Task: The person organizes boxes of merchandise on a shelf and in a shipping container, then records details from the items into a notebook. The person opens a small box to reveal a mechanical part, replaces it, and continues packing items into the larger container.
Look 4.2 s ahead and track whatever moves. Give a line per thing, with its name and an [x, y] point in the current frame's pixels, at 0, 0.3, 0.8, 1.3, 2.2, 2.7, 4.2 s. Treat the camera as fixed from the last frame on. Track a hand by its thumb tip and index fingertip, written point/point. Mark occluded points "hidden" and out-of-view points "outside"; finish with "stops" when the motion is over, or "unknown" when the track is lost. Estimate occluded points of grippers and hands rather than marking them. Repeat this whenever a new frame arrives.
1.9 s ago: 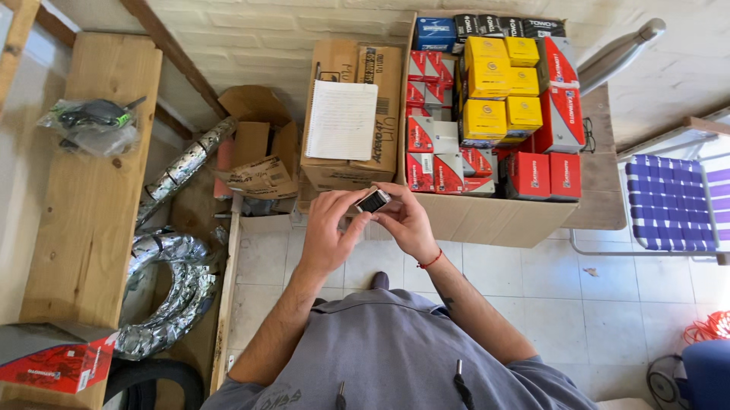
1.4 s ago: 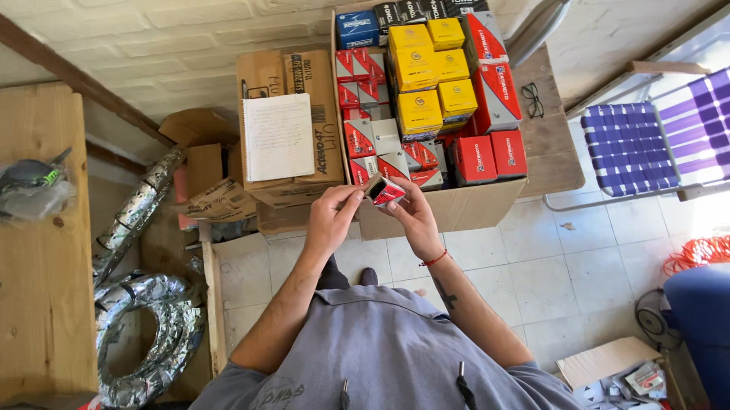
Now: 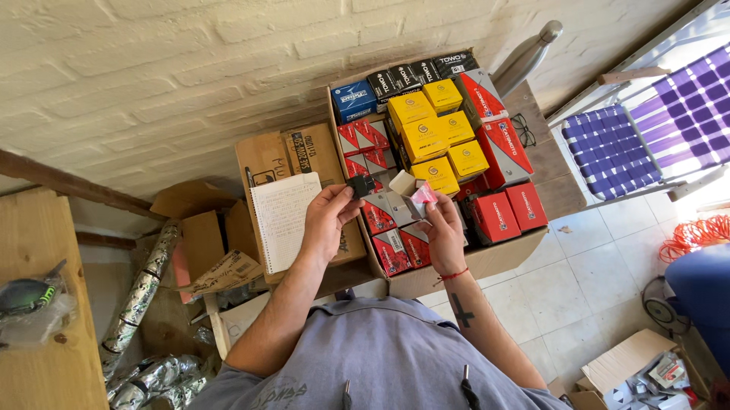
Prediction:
small red and grey box: [420, 197] [409, 198] [403, 202] [398, 206] [394, 196] [379, 183] [359, 212]
small black mechanical part: [360, 186] [369, 191] [389, 204] [382, 202] hidden hidden hidden
left hand: [350, 192]/[350, 191] [356, 197]/[355, 187] [379, 207]/[383, 200] [381, 207]/[379, 203] [384, 206]/[380, 201] [380, 210]/[370, 179] [316, 368]/[313, 361]
right hand: [431, 205]/[430, 194] [414, 209]/[415, 188] [402, 213]/[401, 193] [392, 216]/[391, 198] [395, 212]/[393, 194] [405, 212]/[405, 194] [365, 331]/[356, 334]

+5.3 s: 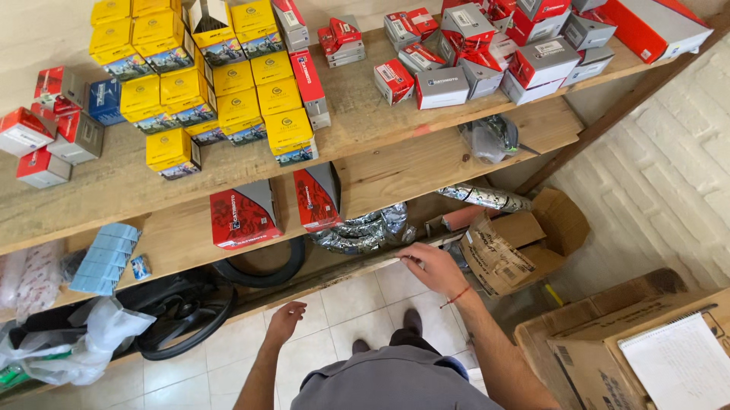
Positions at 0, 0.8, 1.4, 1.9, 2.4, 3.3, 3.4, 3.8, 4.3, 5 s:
small red and grey box: [341, 33] [341, 33] [344, 29] [349, 22] [401, 144] [492, 349] [516, 386] outside outside outside
left hand: [304, 306]/[307, 303] [320, 276]/[319, 275] [325, 273]/[325, 275] [324, 271]/[324, 274] [345, 245]/[346, 251] [490, 337]/[505, 335] [518, 375]/[535, 373] outside outside outside
right hand: [407, 261]/[400, 259] [381, 70]/[373, 67] [348, 47]/[339, 19] [360, 49]/[355, 16] [387, 166]/[413, 131] [486, 371]/[499, 325] [493, 403]/[517, 354] outside outside outside

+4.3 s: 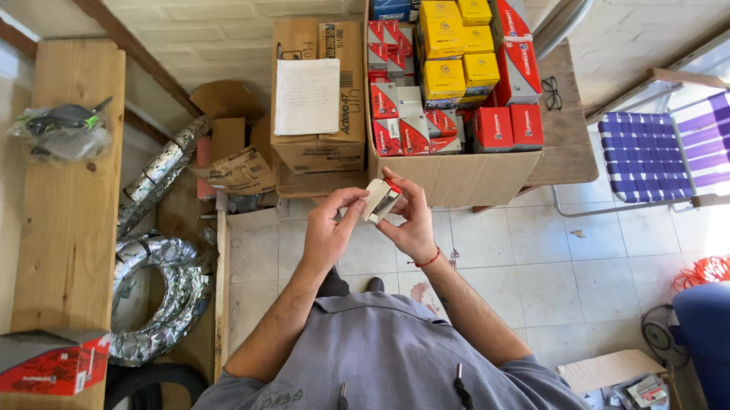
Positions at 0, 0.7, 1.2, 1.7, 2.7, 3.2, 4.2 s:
small red and grey box: [383, 200] [420, 131] [422, 109] [425, 103] [418, 105] [388, 83] [378, 89]
left hand: [362, 205]/[367, 196] [403, 127]/[413, 116] [415, 112]/[419, 99] [414, 101]/[416, 92] [410, 131]/[423, 93] [393, 84]/[397, 59] [290, 112]/[276, 104]
right hand: [369, 216]/[392, 179] [409, 155]/[438, 122] [410, 129]/[435, 97] [414, 126]/[432, 86] [424, 120]/[440, 63] [518, 106]/[534, 86] [394, 118]/[385, 106]

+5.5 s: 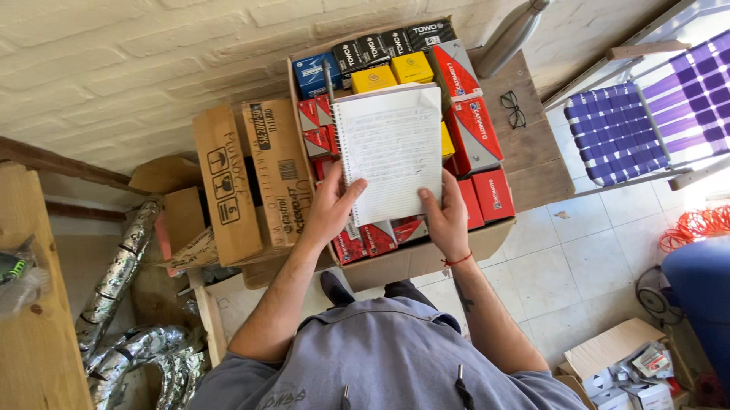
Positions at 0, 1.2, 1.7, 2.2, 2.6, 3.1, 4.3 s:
white spiral notebook: [390, 155] [461, 150] [455, 150] [458, 136] [453, 138] [458, 131] [458, 134]
black pen: [328, 82] [397, 116] outside [484, 136] [522, 115] [459, 130] [453, 64]
left hand: [362, 182]/[353, 161] [439, 172]/[433, 155] [450, 205]/[425, 160] [451, 194]/[433, 162] [435, 193]/[452, 181] [450, 186]/[453, 170] [445, 192]/[446, 174]
right hand: [422, 191]/[431, 169] [400, 103]/[406, 107] outside [464, 139]/[461, 141] [500, 117]/[498, 115] [442, 141]/[438, 138] [434, 74]/[434, 69]

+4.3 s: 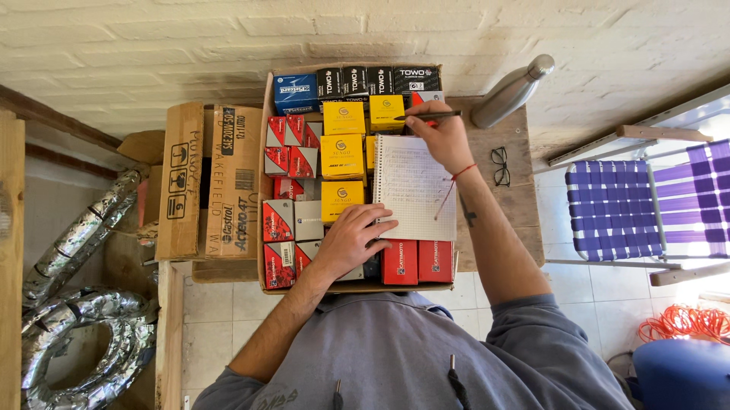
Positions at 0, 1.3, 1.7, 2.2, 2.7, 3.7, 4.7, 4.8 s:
black pen: [429, 115] [374, 130] [377, 132] [374, 125] stops
brown Castrol cardboard box: [211, 181] [211, 181] [211, 181] [211, 181] [211, 181] [237, 178] [226, 181] [207, 187]
left hand: [389, 242]/[393, 225] [390, 241]/[388, 210] [389, 242]/[387, 212] [290, 236]/[289, 217] [194, 235]/[174, 209] [181, 186]/[191, 177] [216, 152]/[223, 140] [212, 185]/[216, 179]
right hand: [409, 120]/[410, 115] [376, 124]/[375, 114] [379, 120]/[377, 117] [384, 156]/[375, 146] [196, 267]/[189, 261] [256, 238]/[254, 199] [193, 299]/[210, 281] [193, 304]/[210, 287]

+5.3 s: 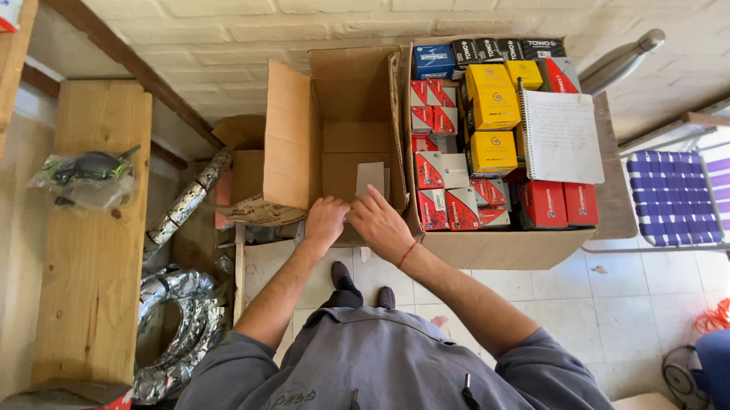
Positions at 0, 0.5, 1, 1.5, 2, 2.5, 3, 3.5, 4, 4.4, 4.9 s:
brown Castrol cardboard box: [351, 142] [362, 151] [363, 150] [346, 161] stops
yellow product box: hidden hidden hidden outside outside outside outside outside outside outside [209, 365]
left hand: [345, 220]/[345, 215] [347, 228]/[347, 207] [333, 216]/[334, 205] [176, 298]/[176, 291] outside outside outside outside outside outside outside/[194, 368]
right hand: [359, 221]/[354, 216] [389, 210]/[388, 198] [355, 226]/[351, 196] [289, 272]/[281, 266] [325, 318]/[321, 316] [285, 349]/[283, 345] outside outside outside outside [211, 402]/[217, 327]

